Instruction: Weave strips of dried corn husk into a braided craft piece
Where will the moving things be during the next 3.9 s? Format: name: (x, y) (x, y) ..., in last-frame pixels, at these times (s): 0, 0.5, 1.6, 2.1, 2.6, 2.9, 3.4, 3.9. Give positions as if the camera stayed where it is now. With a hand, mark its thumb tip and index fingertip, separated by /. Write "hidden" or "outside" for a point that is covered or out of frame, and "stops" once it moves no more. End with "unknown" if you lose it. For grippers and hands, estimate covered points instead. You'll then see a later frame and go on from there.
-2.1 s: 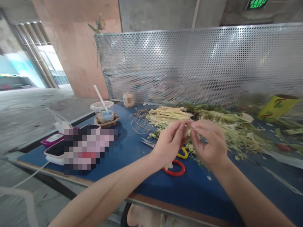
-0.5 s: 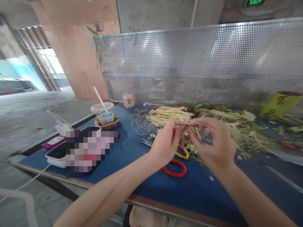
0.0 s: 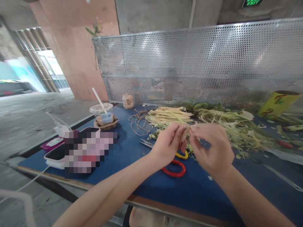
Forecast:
braided corn husk piece: (187, 133) (186, 134) (182, 133) (176, 131) (178, 134) (179, 134) (180, 140) (177, 140)
left hand: (185, 129)/(186, 137) (184, 129)/(187, 128) (182, 125)/(178, 131) (176, 121)/(171, 127) (176, 122)/(176, 127) (181, 127)/(180, 130) (177, 121)/(173, 129) (176, 121)/(174, 128)
right hand: (192, 134)/(192, 136) (190, 136)/(190, 140) (186, 142)/(182, 143) (187, 139)/(186, 141) (184, 133)/(184, 144) (183, 133)/(187, 142) (187, 130)/(192, 145) (185, 129)/(188, 142)

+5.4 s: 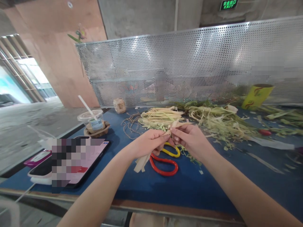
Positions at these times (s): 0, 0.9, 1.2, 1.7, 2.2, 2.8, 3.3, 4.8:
braided corn husk piece: (167, 134) (170, 132) (167, 135) (156, 150) (153, 154) (159, 152) (162, 147) (162, 153)
left hand: (172, 135)/(165, 147) (173, 136)/(175, 145) (171, 136)/(172, 147) (175, 133)/(177, 134) (177, 131)/(173, 136) (175, 134)/(170, 138) (176, 136)/(174, 143) (167, 127)/(165, 133)
right hand: (171, 129)/(173, 135) (180, 123)/(180, 127) (181, 123)/(178, 127) (175, 130)/(175, 131) (177, 127)/(177, 133) (179, 124)/(177, 127) (181, 122)/(178, 124) (173, 135)/(177, 142)

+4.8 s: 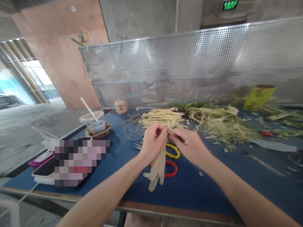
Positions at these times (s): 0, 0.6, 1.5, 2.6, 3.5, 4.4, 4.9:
braided corn husk piece: (161, 154) (160, 152) (167, 153) (174, 172) (171, 157) (171, 151) (167, 147)
left hand: (166, 128)/(164, 135) (167, 127)/(164, 133) (169, 131)/(168, 134) (175, 155)/(179, 159) (170, 137)/(170, 124) (173, 145)/(186, 133) (171, 137)/(165, 115)
right hand: (172, 136)/(176, 144) (172, 136)/(166, 133) (172, 135)/(173, 137) (176, 156)/(177, 157) (172, 139)/(173, 143) (175, 135)/(176, 140) (177, 135)/(177, 136)

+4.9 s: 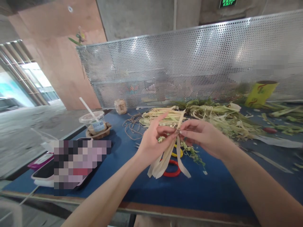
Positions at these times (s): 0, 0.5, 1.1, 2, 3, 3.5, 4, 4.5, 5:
braided corn husk piece: (170, 146) (168, 143) (167, 149) (174, 146) (175, 146) (173, 146) (175, 147) (175, 149) (180, 156)
left hand: (175, 135)/(167, 112) (170, 135)/(169, 120) (173, 135)/(167, 117) (172, 132)/(170, 120) (171, 133)/(160, 108) (165, 131)/(159, 111) (173, 134)/(172, 138) (174, 134)/(170, 144) (177, 140)/(173, 153)
right hand: (180, 133)/(181, 133) (177, 131)/(180, 132) (176, 131)/(182, 131) (180, 135)/(179, 137) (181, 133)/(181, 134) (181, 134)/(179, 138) (178, 132)/(180, 138) (174, 136)/(180, 145) (179, 144)/(191, 155)

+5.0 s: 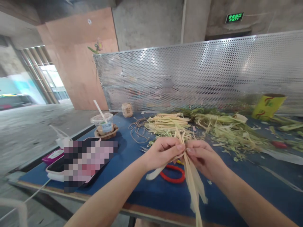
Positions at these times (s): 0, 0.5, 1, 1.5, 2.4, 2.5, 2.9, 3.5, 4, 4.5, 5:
braided corn husk piece: (187, 161) (189, 163) (188, 161) (184, 157) (177, 147) (177, 147) (175, 145) (176, 151) (162, 142) (160, 139) (162, 126)
red and yellow handled scissors: (171, 168) (171, 168) (171, 168) (171, 168) (171, 168) (171, 168) (171, 168) (171, 168) (171, 168) (169, 157) (207, 136)
left hand: (184, 145)/(179, 158) (187, 145)/(183, 160) (188, 143)/(183, 156) (183, 138)/(179, 150) (183, 144)/(182, 148) (184, 145)/(182, 148) (181, 143)/(182, 145) (186, 146)/(185, 144) (166, 124)/(170, 128) (162, 121)/(165, 123) (165, 123)/(169, 128)
right hand: (186, 150)/(197, 161) (195, 153)/(207, 165) (193, 152)/(207, 164) (184, 141)/(192, 153) (184, 133)/(178, 129) (185, 133)/(178, 129) (185, 133)/(180, 136) (186, 133)/(183, 136) (172, 167)/(169, 154) (181, 158)/(172, 151) (201, 142)/(208, 132)

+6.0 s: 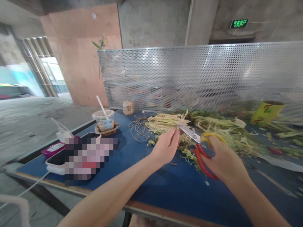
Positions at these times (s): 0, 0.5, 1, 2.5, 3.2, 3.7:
braided corn husk piece: (179, 127) (199, 119) (207, 122) (214, 119) (213, 121) hidden
red and yellow handled scissors: (199, 143) (213, 138) (224, 138) (230, 138) (225, 139) (225, 148)
left hand: (179, 131)/(180, 143) (200, 121)/(200, 133) (206, 120)/(210, 125) (206, 126)/(207, 125) (206, 129)/(208, 129) unknown
right hand: (198, 148)/(205, 143) (206, 144)/(210, 143) (215, 141)/(219, 148) (222, 140)/(234, 148) (219, 142)/(227, 152) (220, 148)/(230, 159)

